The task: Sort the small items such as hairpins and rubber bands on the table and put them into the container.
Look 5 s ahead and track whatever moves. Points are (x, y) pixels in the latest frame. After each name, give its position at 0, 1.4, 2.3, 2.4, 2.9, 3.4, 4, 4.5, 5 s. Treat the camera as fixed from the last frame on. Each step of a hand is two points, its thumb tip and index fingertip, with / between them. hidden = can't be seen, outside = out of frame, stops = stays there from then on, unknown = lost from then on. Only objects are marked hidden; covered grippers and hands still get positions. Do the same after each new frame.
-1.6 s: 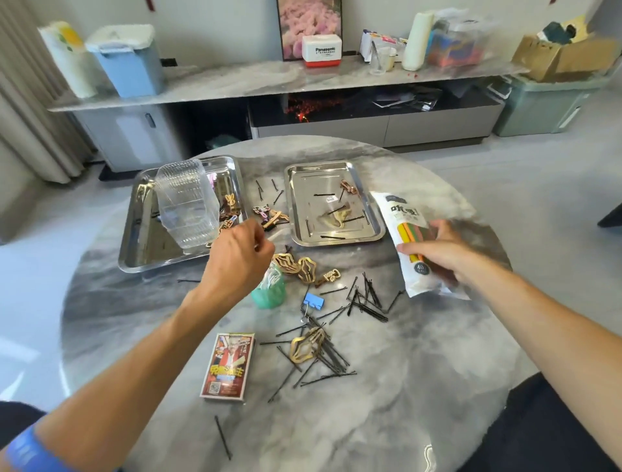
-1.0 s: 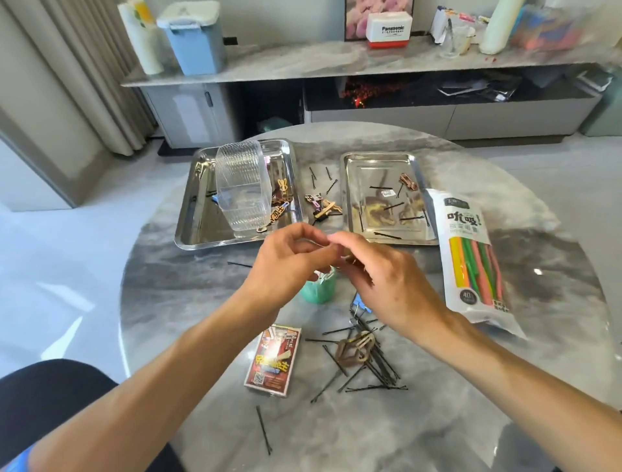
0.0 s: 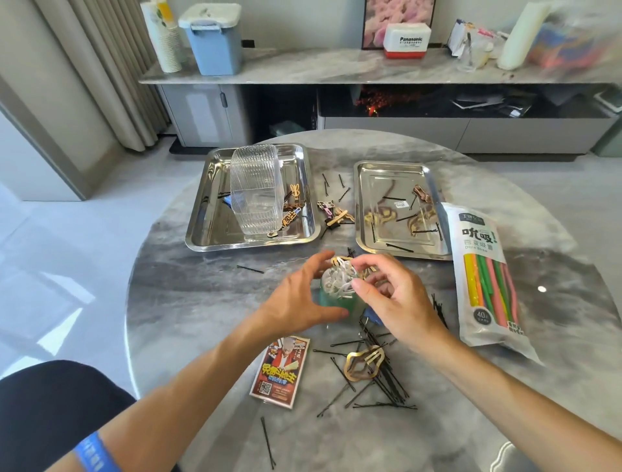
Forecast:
green floss pick jar: (338, 294) (325, 291) (322, 293) (322, 293) (323, 276) (328, 283) (327, 272) (324, 269) (327, 273)
translucent green jar lid: hidden (335, 279) (331, 285) (332, 286) (358, 255) (340, 274) (358, 248) (354, 257) (348, 261)
left hand: (347, 313)/(337, 257) (339, 312)/(328, 276) (337, 316)/(327, 274) (337, 315)/(328, 273) (340, 301)/(328, 256) (347, 304)/(333, 254) (345, 295)/(329, 248) (346, 290)/(326, 252) (346, 296)/(331, 250)
right hand: (352, 285)/(349, 265) (322, 300)/(321, 248) (319, 302)/(316, 252) (320, 301)/(316, 252) (358, 273)/(352, 232) (340, 290)/(330, 245) (360, 269)/(353, 227) (355, 279)/(351, 234) (348, 281)/(345, 235)

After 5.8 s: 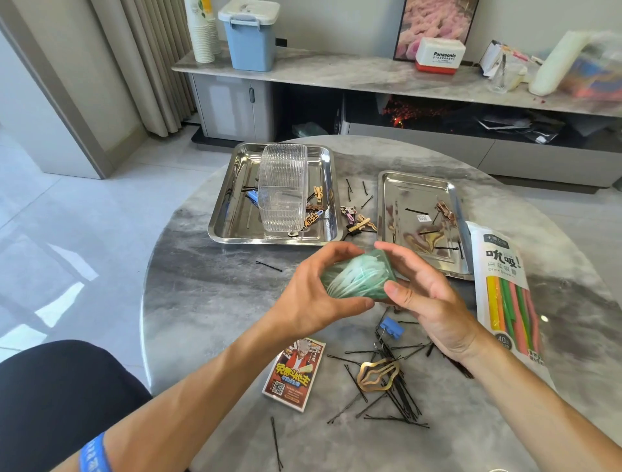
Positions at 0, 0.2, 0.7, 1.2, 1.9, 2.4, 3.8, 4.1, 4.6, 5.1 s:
green floss pick jar: (351, 278) (349, 273) (354, 274) (353, 274) (353, 278) (351, 279) (361, 280) (360, 288) (391, 242) (414, 229)
translucent green jar lid: (376, 272) (376, 265) (400, 259) (380, 261) (375, 271) (375, 274) (373, 268) (368, 274) (399, 229) (422, 216)
left hand: (371, 301)/(358, 255) (368, 299)/(356, 251) (370, 301)/(362, 248) (371, 301)/(361, 250) (375, 306)/(359, 257) (375, 304)/(362, 259) (346, 254)/(353, 262) (371, 263)/(371, 266) (337, 242)/(348, 254) (285, 221)/(284, 200)
right hand: (383, 288)/(376, 247) (382, 283)/(377, 240) (411, 257)/(386, 237) (387, 271)/(380, 241) (385, 277)/(374, 244) (379, 284)/(372, 251) (371, 256)/(340, 265) (361, 270)/(349, 269) (371, 255)/(397, 211) (401, 240)/(432, 204)

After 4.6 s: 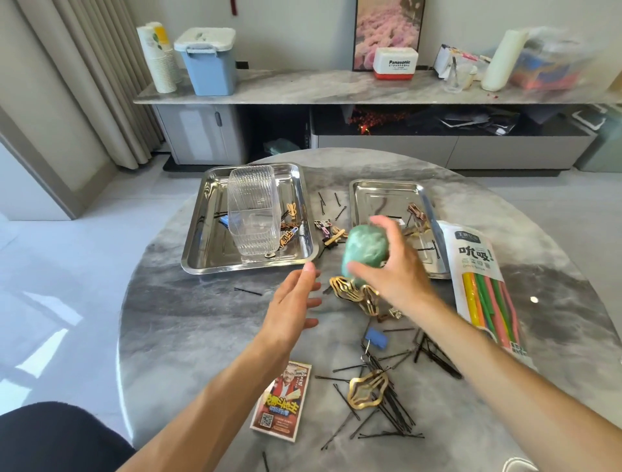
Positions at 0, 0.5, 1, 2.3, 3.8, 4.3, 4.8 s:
green floss pick jar: (363, 255) (389, 237) (387, 232) stops
translucent green jar lid: (368, 242) (395, 224) (391, 220) stops
clear ribbed plastic container: (254, 211) (253, 208) (275, 201) (292, 305) (292, 311) stops
red playing card box: (282, 401) (282, 401) (282, 401) (421, 288) (427, 290) stops
gold wavy hair clip: (368, 389) (368, 389) (368, 389) (368, 389) (302, 266) (298, 301) (298, 301)
gold openwork hair clip: (345, 288) (345, 288) (345, 288) (345, 288) (345, 288) (345, 289) (343, 244)
left hand: (310, 262)/(324, 271) (260, 244)/(257, 224) (277, 245)/(271, 245) (287, 353)/(289, 345) (299, 267)/(291, 260) (293, 268)/(298, 267) (284, 264)/(289, 249)
right hand: (347, 269)/(367, 223) (378, 249)/(403, 209) (347, 332)/(338, 303) (398, 312)/(408, 304) (349, 343)/(345, 344) (340, 294)/(352, 278) (359, 252)/(353, 253)

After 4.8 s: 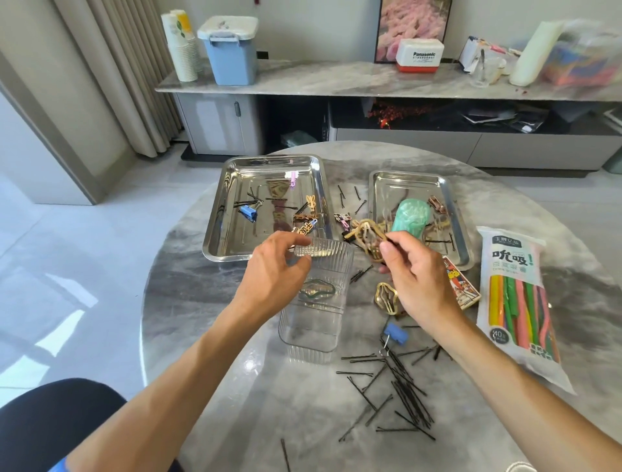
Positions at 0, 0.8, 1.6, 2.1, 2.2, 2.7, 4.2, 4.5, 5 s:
clear ribbed plastic container: (317, 298) (317, 298) (344, 269) (370, 261) (358, 256) (287, 311) (314, 310) stops
gold openwork hair clip: (367, 236) (323, 242) (254, 227) (275, 237) (266, 226) (304, 240) (284, 289) stops
gold looped hair clip: (388, 298) (388, 298) (388, 298) (388, 298) (388, 298) (388, 298) (388, 298) (387, 292) (366, 250)
left hand: (306, 254)/(311, 239) (316, 246)/(322, 247) (244, 229)/(255, 228) (261, 236)/(273, 235) (252, 229)/(264, 229) (292, 236)/(289, 241) (291, 256)/(296, 246) (302, 261)/(310, 255) (297, 260)/(311, 259)
right hand: (383, 245)/(376, 246) (336, 242)/(332, 245) (370, 284)/(362, 283) (360, 294)/(350, 294) (365, 281)/(357, 279) (308, 274)/(307, 277) (364, 249)/(361, 242) (376, 296)/(391, 276) (358, 244)/(367, 261)

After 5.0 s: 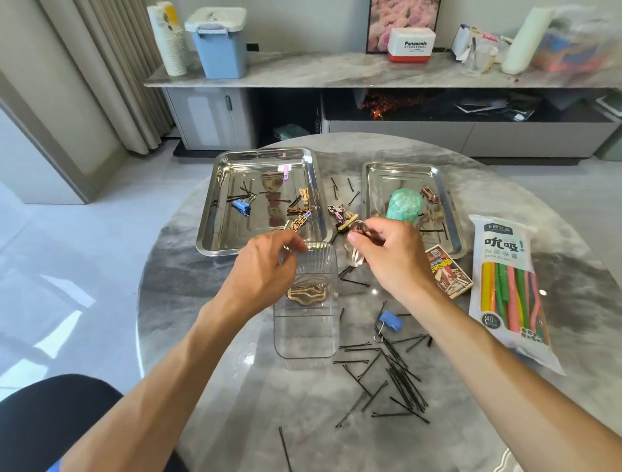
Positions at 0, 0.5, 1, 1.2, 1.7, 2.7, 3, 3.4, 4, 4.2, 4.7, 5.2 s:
clear ribbed plastic container: (306, 301) (306, 301) (273, 291) stops
gold looped hair clip: (359, 239) (335, 236) (274, 274) stops
blue binder clip: (390, 321) (390, 321) (390, 321) (390, 321) (387, 298) (382, 257) (373, 260) stops
small gold and brown hair clip: (416, 297) (416, 297) (416, 297) (416, 297) (416, 297) (416, 297) (416, 297) (417, 287) (321, 275) (302, 286) (266, 309) (266, 309)
bunch of black bobby pins: (398, 378) (398, 378) (398, 378) (398, 378) (398, 378) (398, 378) (398, 378) (398, 378) (398, 378) (398, 378) (400, 371) (395, 351)
left hand: (290, 251)/(304, 250) (279, 256)/(302, 249) (244, 246)/(260, 233) (307, 245)/(317, 239) (282, 440)/(293, 423) (351, 360)/(353, 364) (379, 325)/(384, 320) (404, 316)/(399, 299) (377, 349)/(368, 331) (360, 346)/(345, 350) (405, 390)/(380, 305) (401, 367)/(377, 299)
right hand: (350, 234)/(360, 251) (332, 234)/(326, 233) (373, 263)/(366, 259) (377, 276)/(359, 259) (351, 292)/(356, 293) (392, 263)/(393, 250) (457, 308)/(457, 312) (435, 291)/(420, 277) (334, 279)/(330, 274) (272, 273)/(269, 267) (417, 334)/(422, 311) (413, 338)/(414, 308)

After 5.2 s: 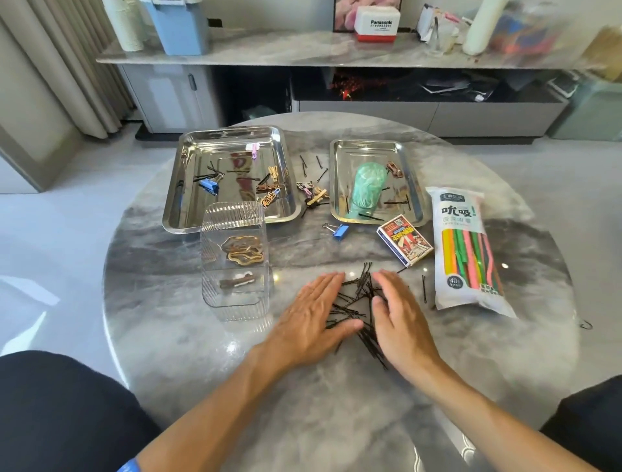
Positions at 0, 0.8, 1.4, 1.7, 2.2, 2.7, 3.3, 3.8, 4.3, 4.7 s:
clear ribbed plastic container: (235, 257) (235, 257) (235, 257) (235, 257) (235, 257) (235, 257) (235, 257) (231, 257) (264, 256) (262, 256)
bunch of black bobby pins: (361, 311) (353, 308) (344, 301) (344, 298) (351, 304) (341, 291) (325, 292) (318, 274) (279, 280) (269, 297)
left hand: (364, 324)/(343, 265) (325, 326)/(328, 289) (341, 325)/(341, 277) (315, 310)/(313, 289) (332, 299)/(328, 292) (333, 294)/(326, 283) (265, 257)/(273, 254) (208, 270)/(205, 255) (249, 282)/(247, 263) (247, 279)/(244, 261)
right hand: (377, 298)/(378, 272) (345, 348)/(371, 318) (352, 306)/(343, 285) (371, 309)/(358, 275) (360, 331)/(356, 296) (341, 305)/(349, 287) (327, 295)/(328, 278) (346, 275)/(326, 273) (317, 267)/(297, 271) (287, 279)/(282, 283)

